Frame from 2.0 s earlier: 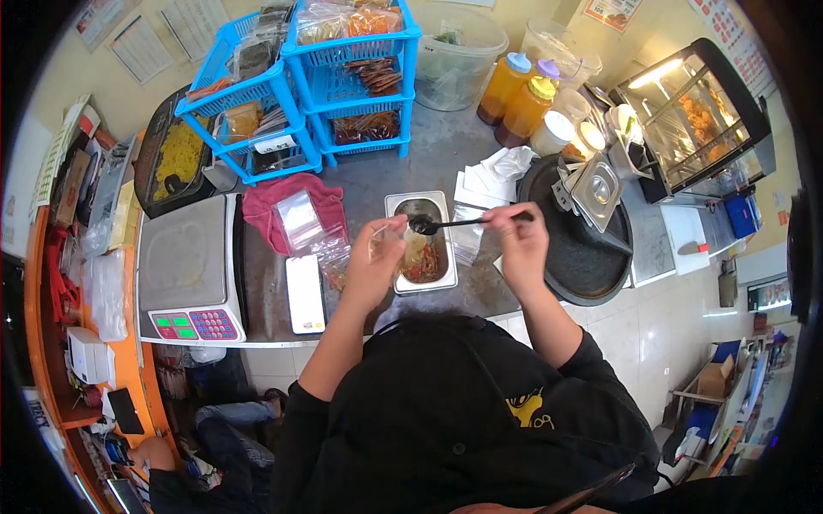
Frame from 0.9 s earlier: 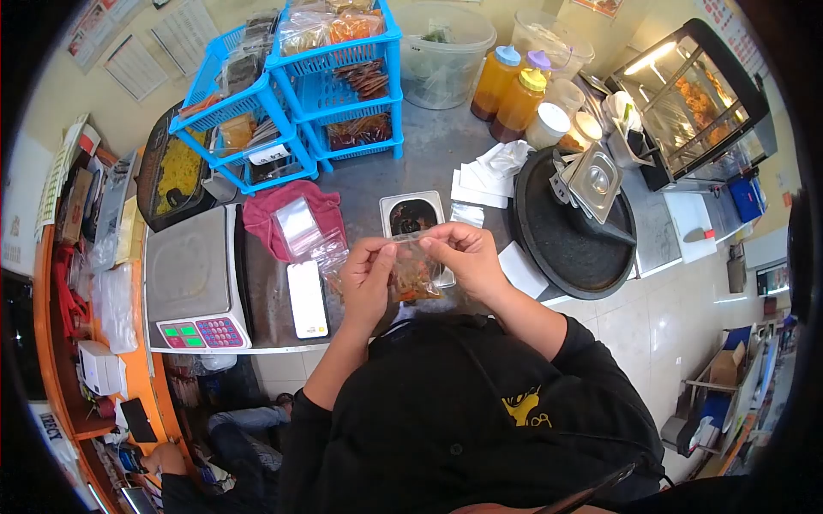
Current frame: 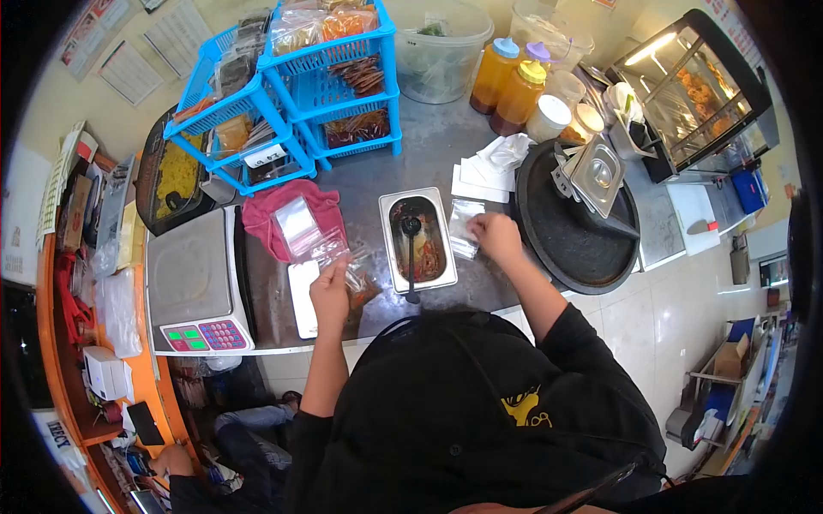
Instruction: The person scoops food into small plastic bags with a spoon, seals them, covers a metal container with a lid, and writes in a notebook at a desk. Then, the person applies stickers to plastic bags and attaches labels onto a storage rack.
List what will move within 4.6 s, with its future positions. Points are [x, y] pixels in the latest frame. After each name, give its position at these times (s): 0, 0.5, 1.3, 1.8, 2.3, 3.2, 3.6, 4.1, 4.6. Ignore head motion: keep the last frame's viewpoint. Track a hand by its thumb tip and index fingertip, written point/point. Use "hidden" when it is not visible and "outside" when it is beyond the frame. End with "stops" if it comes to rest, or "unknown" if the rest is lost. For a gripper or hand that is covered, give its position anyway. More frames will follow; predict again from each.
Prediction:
black long-handled spoon: [411, 254] [411, 254] [411, 254] [411, 254] [411, 254] [438, 244] [425, 242] [422, 258] [422, 230]
small clear zip bag: [356, 275] [350, 274] [339, 271] stops
small clear zip bag: [464, 226] [462, 215] [419, 261] [396, 267] [395, 304] [385, 269] stops
left hand: [342, 267]/[341, 259] [378, 250]/[376, 251] [419, 265]/[419, 272] [393, 276]/[383, 287] [385, 304]/[409, 266] [401, 291]/[378, 247] [397, 291]/[377, 246] stops
right hand: [472, 226]/[473, 226] [469, 209]/[472, 209] [429, 266]/[428, 261] [425, 287]/[428, 279] [416, 302]/[400, 291] [439, 241]/[440, 233] [439, 248]/[428, 242] [445, 266]/[429, 263] [446, 255]/[434, 250]

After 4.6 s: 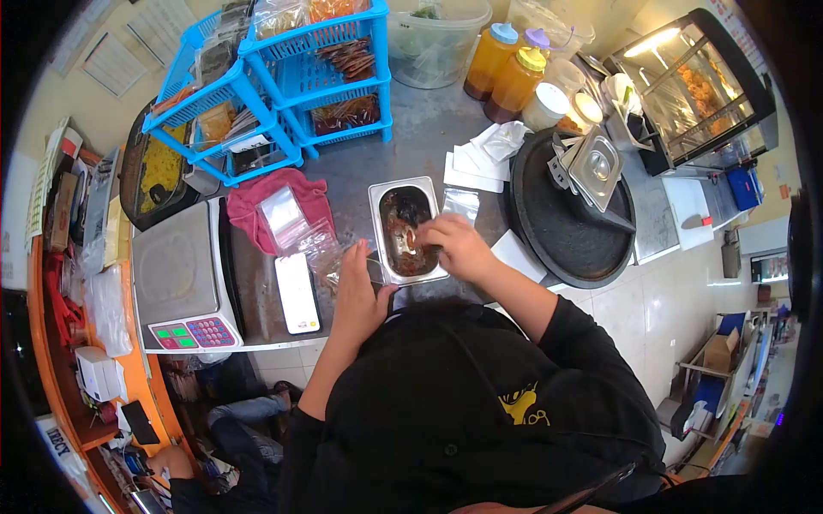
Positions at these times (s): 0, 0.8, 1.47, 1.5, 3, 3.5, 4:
black long-handled spoon: [414, 224] [430, 237] [443, 243] [443, 242] [443, 266] [453, 228] [416, 265]
small clear zip bag: [375, 266] [374, 266] [372, 266] [372, 266] [390, 255] [381, 251] [358, 273]
right hand: [439, 249]/[426, 244] [436, 228]/[432, 227] [469, 227]/[466, 222] [470, 228]/[467, 222] [475, 274]/[474, 291] [504, 223]/[503, 228] [438, 274]/[418, 273]

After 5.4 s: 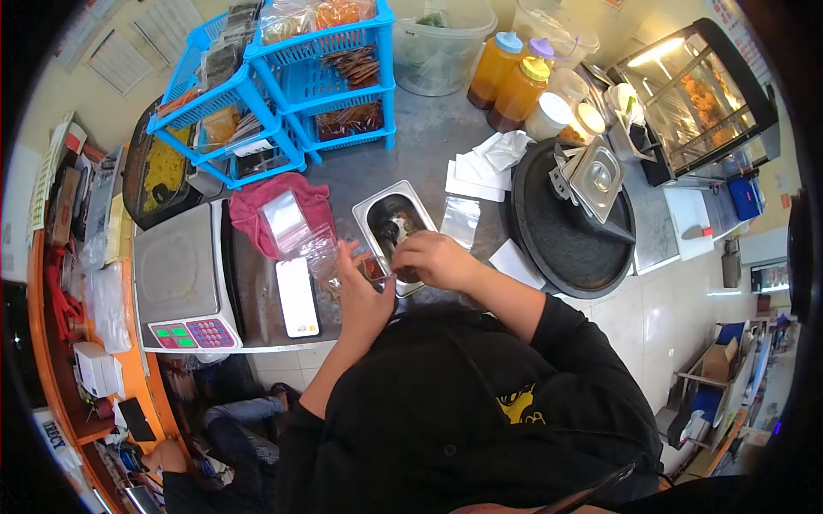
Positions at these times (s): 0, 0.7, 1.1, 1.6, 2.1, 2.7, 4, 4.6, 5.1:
black long-handled spoon: [405, 274] [427, 241] [439, 237] [431, 263] [443, 235] [407, 254] stops
small clear zip bag: [369, 267] [372, 270] [369, 270] [371, 274] [356, 284] [390, 267] [406, 306] [402, 293] [400, 283]
left hand: [392, 277]/[340, 240] [392, 279]/[339, 240] [392, 281]/[334, 241] [393, 279]/[332, 239] [385, 278]/[311, 247] [405, 274]/[334, 221] [378, 271]/[380, 264] [399, 282]/[383, 246] [406, 295]/[400, 253]
right hand: [416, 267]/[399, 264] [431, 250]/[428, 245] [452, 223]/[450, 217] [465, 260]/[469, 269] [471, 234]/[470, 232] [398, 254]/[401, 254] [397, 267]/[396, 262] [398, 272]/[400, 267] [400, 247]/[398, 248]

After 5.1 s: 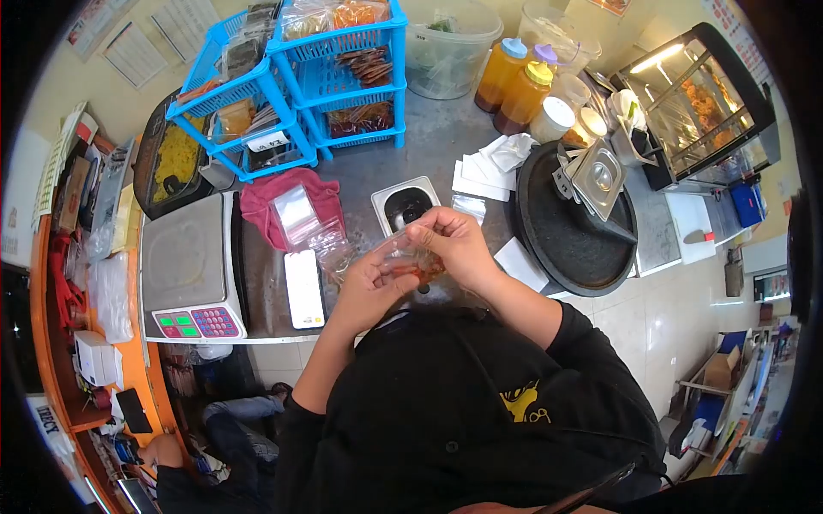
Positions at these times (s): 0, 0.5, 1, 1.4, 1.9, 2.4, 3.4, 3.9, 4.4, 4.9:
black long-handled spoon: [413, 216] [413, 216] [413, 216] [413, 216] [413, 216] [413, 216] [425, 224] [432, 262] [442, 267] [454, 269]
small clear zip bag: [411, 257] [357, 272] [344, 260] stops
small clear zip bag: hidden [464, 222] [462, 219] [423, 242] [419, 266] [391, 256] [389, 269] [383, 278] [380, 275] [386, 277]
left hand: [415, 278]/[409, 238] [352, 274]/[348, 257] [322, 260]/[325, 259] [407, 261]/[409, 271] [419, 269]/[416, 279] [382, 258]/[377, 272] [414, 278]/[404, 264] [404, 291]/[399, 269] stops
right hand: [410, 231]/[408, 232] [473, 226]/[473, 222] [471, 210]/[475, 209] [441, 238]/[443, 235] [428, 272]/[427, 272] [418, 284]/[415, 273] [431, 243]/[427, 233] [451, 279]/[439, 271] [467, 298]/[456, 293] [464, 279]/[463, 274]

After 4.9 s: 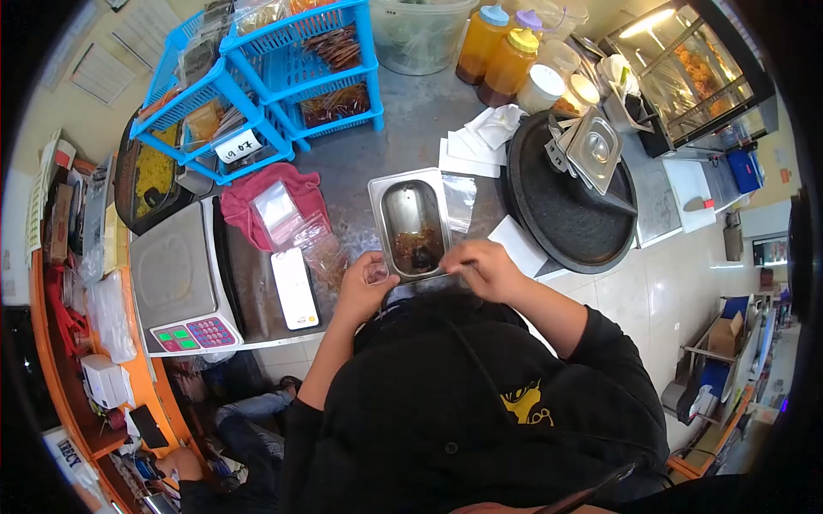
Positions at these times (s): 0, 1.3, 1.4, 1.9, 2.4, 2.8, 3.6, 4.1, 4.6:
black long-handled spoon: [444, 262] [439, 246] [437, 243] [453, 230] [454, 212] [462, 194] [450, 195] [416, 245] [444, 226]
small clear zip bag: [375, 271] [388, 269] [385, 267] [371, 259] [344, 248] [380, 235] [379, 236] [374, 272] [375, 270]
left hand: [396, 280]/[387, 259] [412, 277]/[399, 260] [409, 275]/[397, 257] [397, 265]/[389, 247] [374, 248]/[352, 229] [406, 237]/[372, 213] [400, 235]/[378, 215] [399, 279]/[377, 261] [400, 277]/[376, 258]
right hand: [456, 271]/[454, 266] [444, 246]/[441, 244] [445, 242]/[441, 242] [481, 215]/[476, 211] [496, 192]/[491, 187] [511, 165]/[506, 153] [505, 171]/[501, 165] [434, 251]/[425, 252] [472, 205]/[468, 201]

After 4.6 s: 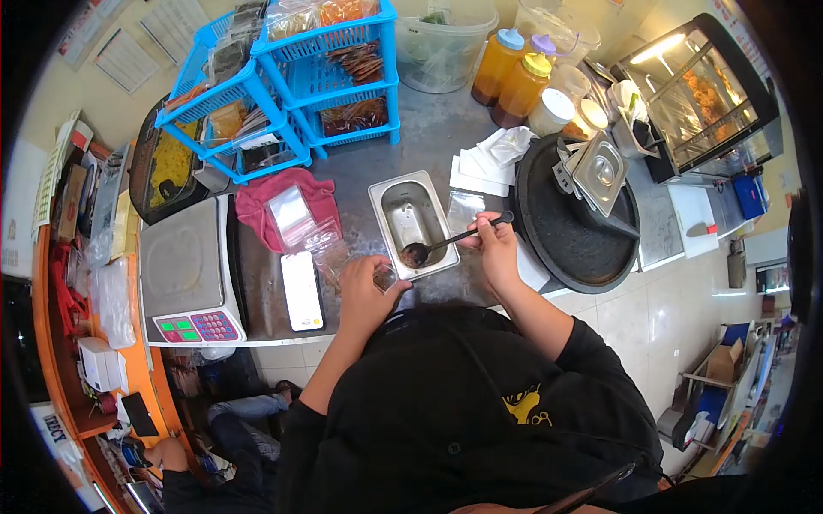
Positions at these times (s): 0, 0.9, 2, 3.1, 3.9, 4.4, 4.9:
black long-handled spoon: [453, 239] [446, 262] [446, 244] [409, 231] [403, 250] [419, 227] [428, 272]
small clear zip bag: [383, 276] [386, 257] [389, 252] [380, 250] [353, 263] [354, 279] [327, 261]
left hand: [407, 285]/[386, 264] [416, 260]/[382, 237] [408, 253]/[383, 233] [398, 263]/[391, 230] [344, 254]/[355, 232] [325, 265]/[349, 231] [352, 256]/[327, 238]
right hand: [480, 220]/[477, 217] [488, 267]/[492, 273] [504, 242]/[506, 237] [413, 265]/[416, 262] [416, 264]/[407, 244] [434, 238]/[427, 230] [459, 295]/[445, 291]

